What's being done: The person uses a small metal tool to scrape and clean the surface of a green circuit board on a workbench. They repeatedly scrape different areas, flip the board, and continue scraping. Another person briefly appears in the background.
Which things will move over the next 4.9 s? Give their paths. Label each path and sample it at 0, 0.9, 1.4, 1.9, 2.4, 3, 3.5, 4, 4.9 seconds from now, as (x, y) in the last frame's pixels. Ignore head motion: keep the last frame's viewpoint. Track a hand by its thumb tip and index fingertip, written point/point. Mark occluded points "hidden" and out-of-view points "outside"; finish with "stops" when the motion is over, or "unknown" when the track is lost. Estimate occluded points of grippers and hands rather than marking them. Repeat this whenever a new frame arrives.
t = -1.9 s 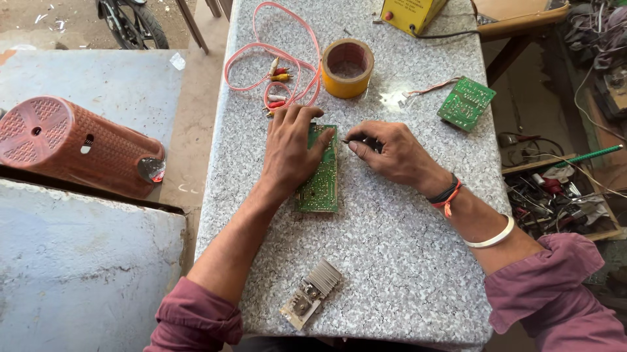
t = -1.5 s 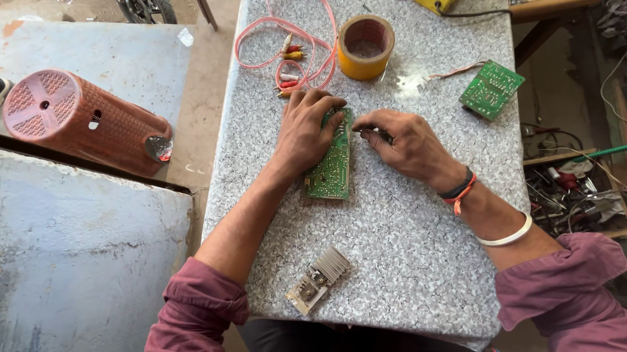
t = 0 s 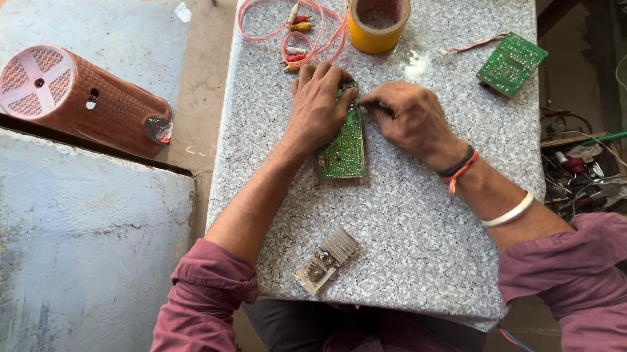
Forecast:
small metal scraping tool: (378, 108) (277, 225) outside outside hidden hidden hidden hidden hidden
long green circuit board: (342, 135) outside hidden hidden hidden hidden hidden hidden hidden
left hand: (372, 82)/(363, 69) (259, 184)/(248, 159) (218, 349)/(205, 296) outside unknown
right hand: (369, 106)/(361, 99) (257, 222)/(241, 209) outside outside unknown

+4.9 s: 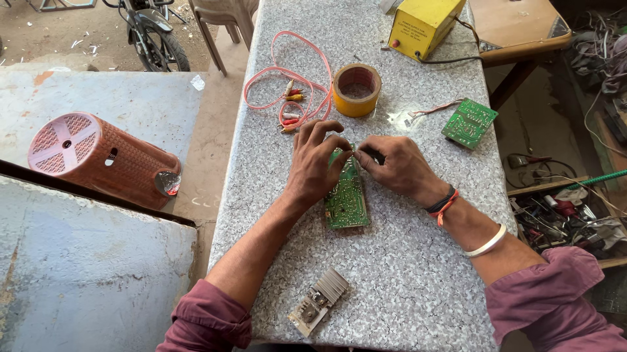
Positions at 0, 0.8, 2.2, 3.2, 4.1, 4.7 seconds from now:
small metal scraping tool: (373, 154) (353, 143) (402, 119) (472, 137) (425, 156) (423, 140)
long green circuit board: (344, 189) (330, 181) (363, 159) (350, 192) stops
left hand: (349, 157)/(346, 148) (331, 148)/(329, 139) (381, 124)/(379, 119) (284, 85)/(275, 75) (288, 103)/(305, 92) (329, 124)/(354, 107)
right hand: (357, 157)/(360, 150) (336, 144)/(348, 147) (389, 121)/(393, 123) (470, 90)/(435, 90) (414, 113)/(392, 115) (432, 96)/(418, 85)

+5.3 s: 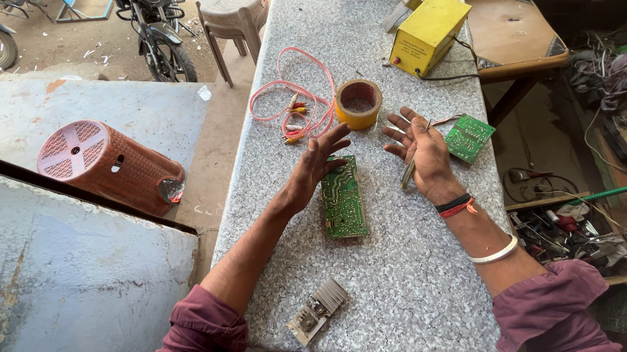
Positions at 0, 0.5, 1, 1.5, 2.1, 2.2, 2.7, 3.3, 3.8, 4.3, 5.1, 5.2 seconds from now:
small metal scraping tool: (411, 163) (411, 172) (424, 170) (426, 209) (433, 195) (432, 194) (434, 196) (443, 195) (436, 192) (416, 213) (414, 223) (418, 220)
left hand: (311, 141)/(343, 125) (312, 152)/(344, 134) (311, 143)/(338, 121) (267, 167)/(284, 142) (296, 143)/(321, 144) (300, 145)/(324, 145) (304, 146)/(331, 148) (339, 162)/(362, 158) (357, 178)/(371, 176) (307, 172)/(337, 161) (291, 174)/(330, 146) (294, 176)/(334, 146)
right hand: (418, 119)/(403, 110) (416, 127)/(399, 121) (432, 121)/(410, 118) (425, 163)/(400, 163) (426, 154)/(401, 155) (427, 154)/(402, 155) (430, 154)/(405, 155) (443, 150)/(417, 151) (448, 147)/(422, 148) (415, 165)/(388, 166) (399, 186)/(367, 186) (405, 181)/(372, 179)

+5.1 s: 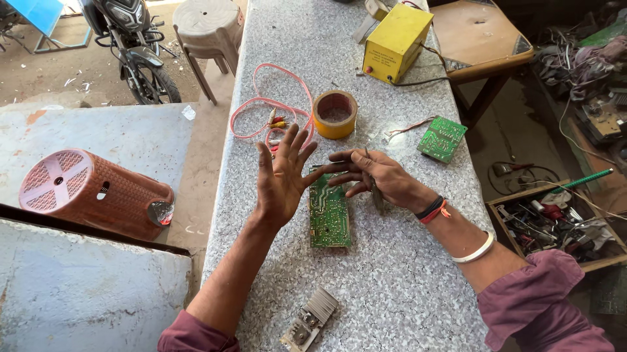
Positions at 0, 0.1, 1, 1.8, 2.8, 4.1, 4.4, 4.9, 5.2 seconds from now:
small metal scraping tool: (373, 184) (376, 181) (381, 182) (402, 154) hidden (413, 222) outside (597, 242) (450, 180)
left hand: (258, 145)/(295, 124) (259, 145)/(298, 124) (186, 143)/(219, 126) (258, 154)/(324, 143) (138, 136)/(169, 134) (240, 146)/(288, 139) (392, 192)/(451, 209) (318, 140)/(379, 158) (277, 118)/(318, 127)
right hand: (356, 152)/(331, 157) (360, 147)/(335, 151) (368, 141)/(350, 143) (415, 112)/(405, 90) (336, 180)/(326, 162) (414, 166)/(398, 148) outside outside (473, 111)/(454, 91)

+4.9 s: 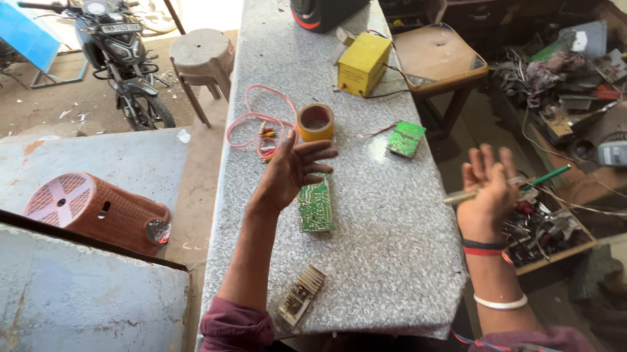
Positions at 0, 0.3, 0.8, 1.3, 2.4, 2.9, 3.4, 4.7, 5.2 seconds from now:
small metal scraping tool: (478, 193) (379, 157) (348, 129) (357, 129) (358, 123) (360, 122) (359, 120) (373, 95) (385, 90)
left hand: (288, 131)/(329, 143) (264, 122)/(292, 128) (323, 116)/(312, 140) (336, 116)/(323, 138) (341, 117)/(327, 136) (343, 118)/(326, 138) (337, 121)/(322, 139) unknown
right hand: (502, 164)/(507, 149) (385, 111)/(376, 100) (335, 131)/(335, 123) (345, 130)/(343, 126) (350, 124)/(360, 132) (350, 124)/(362, 132) (349, 121)/(359, 128) (364, 94)/(374, 105) (375, 90)/(385, 102)

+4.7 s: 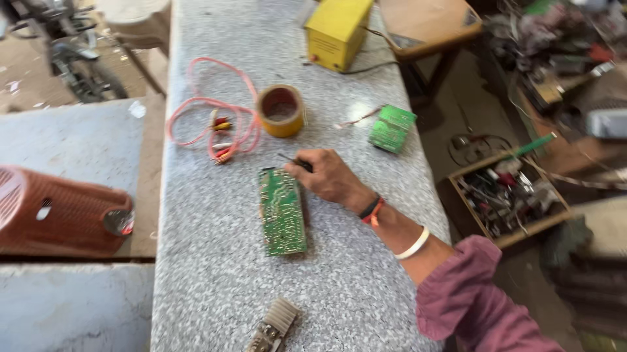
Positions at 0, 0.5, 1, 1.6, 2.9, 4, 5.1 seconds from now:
small metal scraping tool: (302, 163) (316, 155) (319, 154) (321, 171) (319, 162) (312, 178) (314, 173)
long green circuit board: (282, 211) (282, 211) (282, 211) (312, 196) (311, 196) (295, 207) (305, 201)
right hand: (289, 165)/(305, 171) (303, 158)/(318, 166) (305, 158)/(320, 164) (315, 159)/(318, 168) (309, 166)/(300, 159) (304, 183)/(292, 174) (308, 178)/(296, 169)

